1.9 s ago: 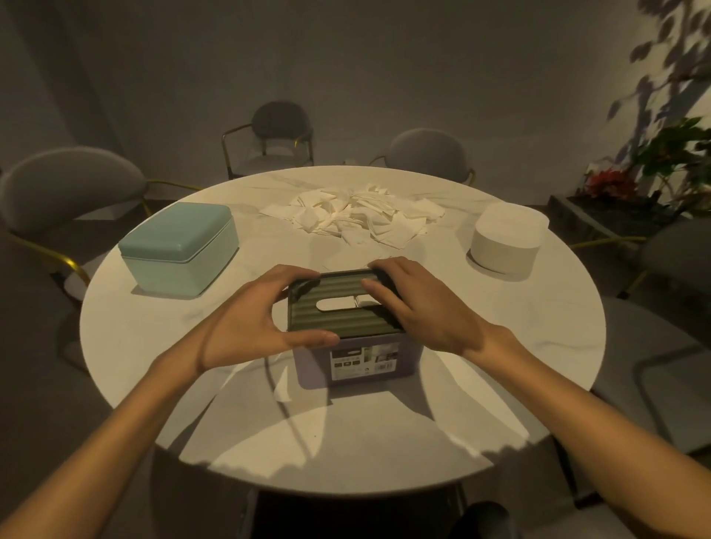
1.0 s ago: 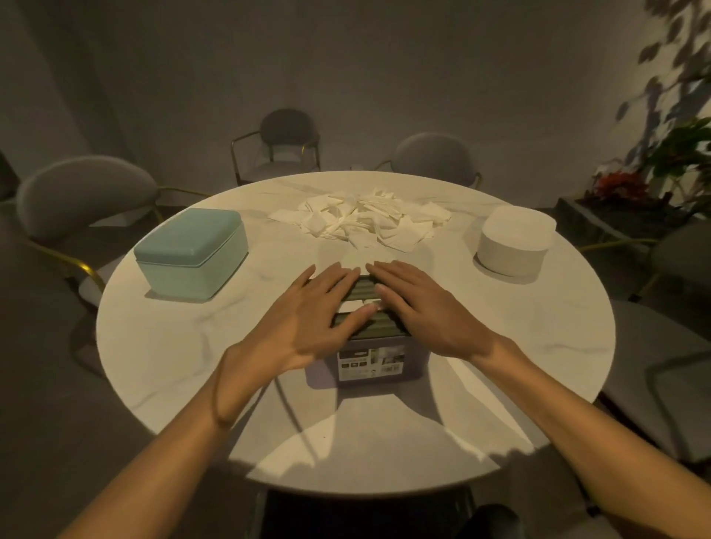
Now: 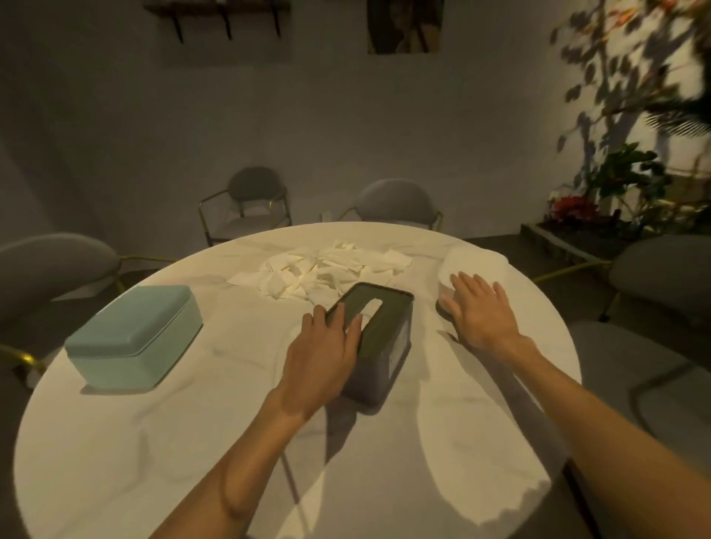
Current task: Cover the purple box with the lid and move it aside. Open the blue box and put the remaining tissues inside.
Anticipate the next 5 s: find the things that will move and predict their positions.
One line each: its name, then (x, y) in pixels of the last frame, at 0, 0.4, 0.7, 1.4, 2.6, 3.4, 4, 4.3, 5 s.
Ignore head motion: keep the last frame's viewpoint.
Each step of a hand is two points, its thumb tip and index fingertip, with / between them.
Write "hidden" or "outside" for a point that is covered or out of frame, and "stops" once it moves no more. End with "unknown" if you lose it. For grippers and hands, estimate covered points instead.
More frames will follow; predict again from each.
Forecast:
purple tissue box: (380, 361) (423, 310) (432, 300) (423, 296) stops
dark green slotted lid: (371, 312) (416, 273) (424, 265) stops
blue tissue box: (140, 353) (140, 353) (140, 353) (111, 353) (283, 388) (269, 388) stops
blue box lid: (131, 318) (131, 318) (131, 318) (120, 321) (230, 280) (182, 350) (166, 349) stops
stack of white tissues: hidden hidden hidden hidden hidden (309, 318) (306, 322) (309, 294) (290, 331)
left hand: (348, 355)/(344, 313) (411, 274)/(389, 265) (420, 266)/(398, 258) (214, 311)/(190, 295) (204, 276)/(225, 282) (178, 308)/(174, 326) (258, 286)/(292, 315) (251, 282)/(270, 300) (270, 297)/(303, 301)
right hand: (443, 301)/(451, 278) (472, 295)/(466, 288) (479, 286)/(472, 288) (320, 309)/(330, 293) (330, 412)/(322, 335) (325, 345)/(316, 323) (317, 329)/(313, 322) (317, 290)/(313, 287) (279, 316)/(286, 296)

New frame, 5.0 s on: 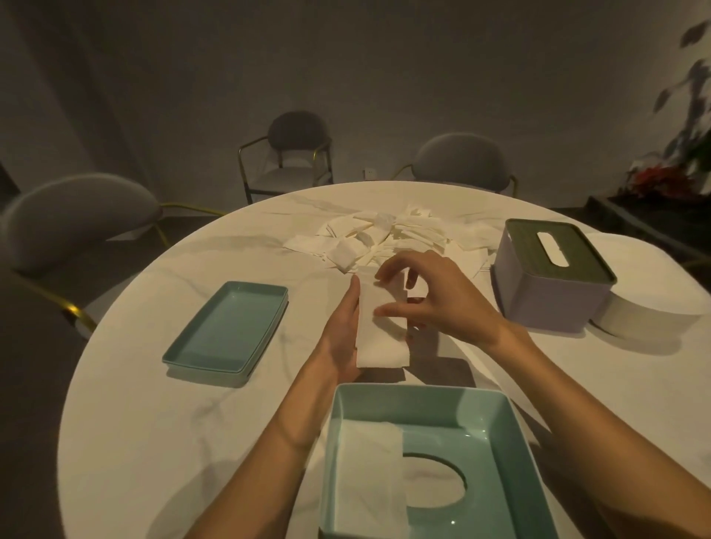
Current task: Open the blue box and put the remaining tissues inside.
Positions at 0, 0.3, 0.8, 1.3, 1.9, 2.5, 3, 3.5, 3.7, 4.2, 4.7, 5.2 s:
stack of white tissues: (382, 325) (385, 335) (394, 331) (383, 325) (366, 318) (333, 308) (338, 294) (344, 292) (354, 302) (343, 312) (333, 310) (333, 310)
left hand: (353, 276)/(392, 284) (363, 281)/(410, 296) (396, 284)/(430, 327) (378, 287)/(415, 307) (366, 275)/(395, 301) (329, 268)/(351, 287) (356, 280)/(342, 267) (362, 290)/(354, 278) (344, 280)/(366, 279) (364, 285)/(373, 296) (347, 282)/(356, 289) (334, 280)/(352, 285)
right hand: (373, 306)/(379, 279) (377, 308)/(383, 296) (398, 277)/(394, 273) (422, 232)/(412, 226) (397, 274)/(401, 266) (389, 308)/(399, 302) (363, 275)/(364, 274) (376, 251)/(375, 238) (371, 258)/(363, 255) (370, 269)/(369, 258) (388, 262)/(384, 251) (384, 213)/(378, 216)

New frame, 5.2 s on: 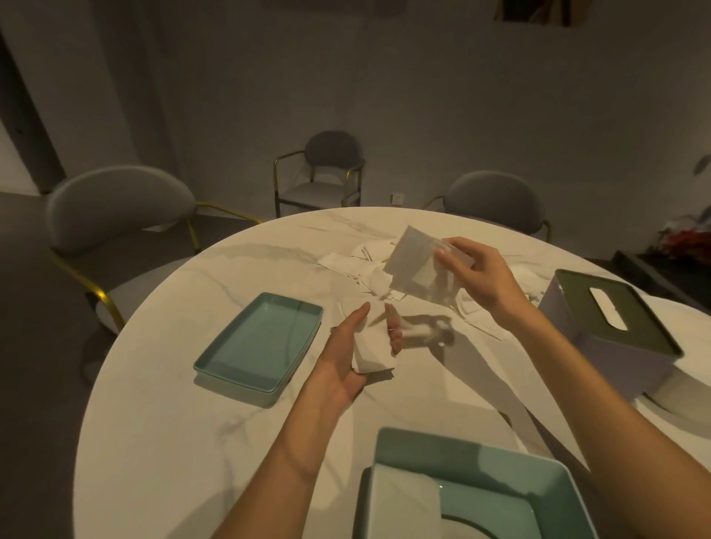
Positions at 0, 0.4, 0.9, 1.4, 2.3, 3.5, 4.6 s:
stack of white tissues: (372, 339) (398, 360) (412, 345) (405, 340) (413, 357) (379, 336) (391, 349)
left hand: (376, 307)/(395, 316) (378, 304)/(412, 324) (421, 362)/(437, 369) (404, 321)/(417, 336) (408, 387)/(400, 312) (378, 305)/(395, 306) (387, 311)/(414, 315)
right hand: (437, 247)/(430, 249) (405, 325)/(389, 311) (421, 296)/(419, 297) (425, 284)/(410, 269) (413, 308)/(399, 306) (422, 287)/(422, 270) (399, 312)/(402, 308)

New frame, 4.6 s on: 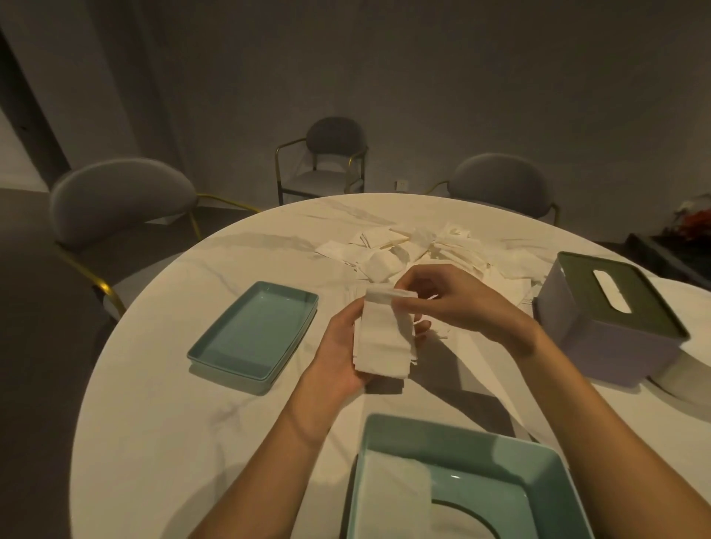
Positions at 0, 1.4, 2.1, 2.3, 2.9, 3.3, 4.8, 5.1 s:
stack of white tissues: (384, 336) (348, 320) (346, 322) (388, 322) (394, 331) (379, 329) (373, 313) (391, 324)
left hand: (380, 297)/(408, 301) (361, 300)/(381, 299) (353, 293)/(370, 287) (368, 282)/(404, 290) (406, 330)/(428, 326) (386, 295)/(406, 302) (391, 297)/(382, 280) (380, 290)/(406, 289)
right hand: (392, 298)/(395, 294) (415, 353)/(432, 316) (430, 273)/(412, 252) (402, 295)/(400, 279) (420, 264)/(413, 267) (428, 238)/(424, 234) (402, 283)/(400, 278) (396, 274)/(391, 272)

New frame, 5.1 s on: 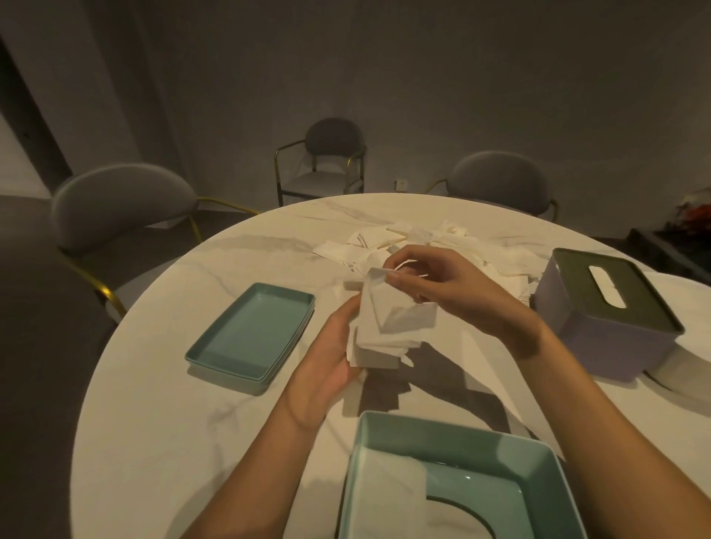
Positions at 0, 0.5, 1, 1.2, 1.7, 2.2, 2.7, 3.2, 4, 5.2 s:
stack of white tissues: (386, 322) (388, 336) (385, 304) (380, 309) (381, 316) (387, 317) (406, 318) (401, 320) (411, 339) (397, 420)
left hand: (375, 289)/(401, 287) (409, 351)/(421, 318) (369, 330)/(374, 303) (360, 321)/(364, 294) (360, 285)/(364, 292) (373, 320)/(372, 302) (392, 334)/(387, 317) (450, 329)/(461, 310) (387, 293)/(458, 317) (422, 445)/(399, 388)
right hand: (389, 273)/(385, 271) (379, 296)/(383, 281) (397, 297)/(393, 288) (397, 312)/(396, 293) (394, 318)/(381, 289) (407, 321)/(403, 298) (442, 295)/(430, 284) (449, 277)/(434, 254) (440, 282)/(425, 279) (408, 511)/(407, 498)

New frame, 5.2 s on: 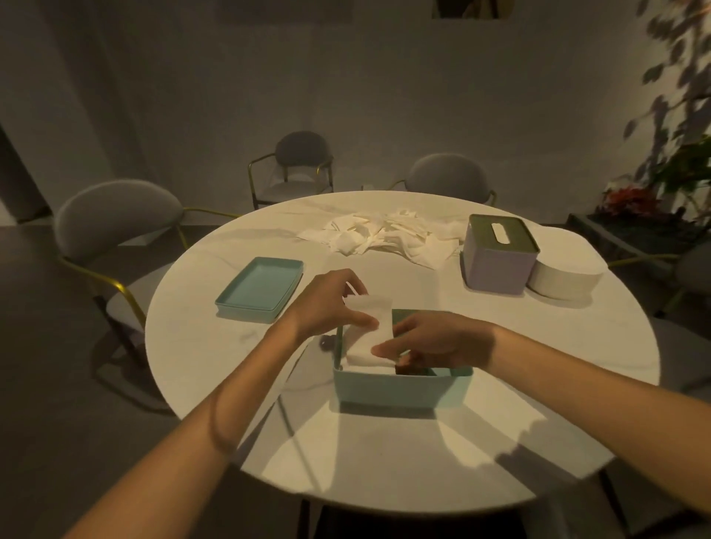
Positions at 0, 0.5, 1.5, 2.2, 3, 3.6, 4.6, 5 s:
stack of white tissues: (368, 331) (370, 344) (365, 368) stops
bunch of white tissues: hidden hidden (400, 241) (388, 231) (386, 258) (384, 245) (382, 271) (388, 271)
left hand: (379, 319)/(364, 292) (369, 364)/(367, 331) (364, 253)/(366, 258) (352, 226)/(366, 245) (381, 256)/(367, 254) (357, 212)/(382, 223) (397, 251)/(406, 257) (403, 263)/(409, 271)
right hand: (372, 350)/(374, 355) (371, 355)/(389, 366) (398, 244)/(398, 232) (400, 228)/(396, 227) (398, 236)/(394, 245) (397, 214)/(391, 217) (396, 227)/(393, 217) (404, 219)/(403, 216)

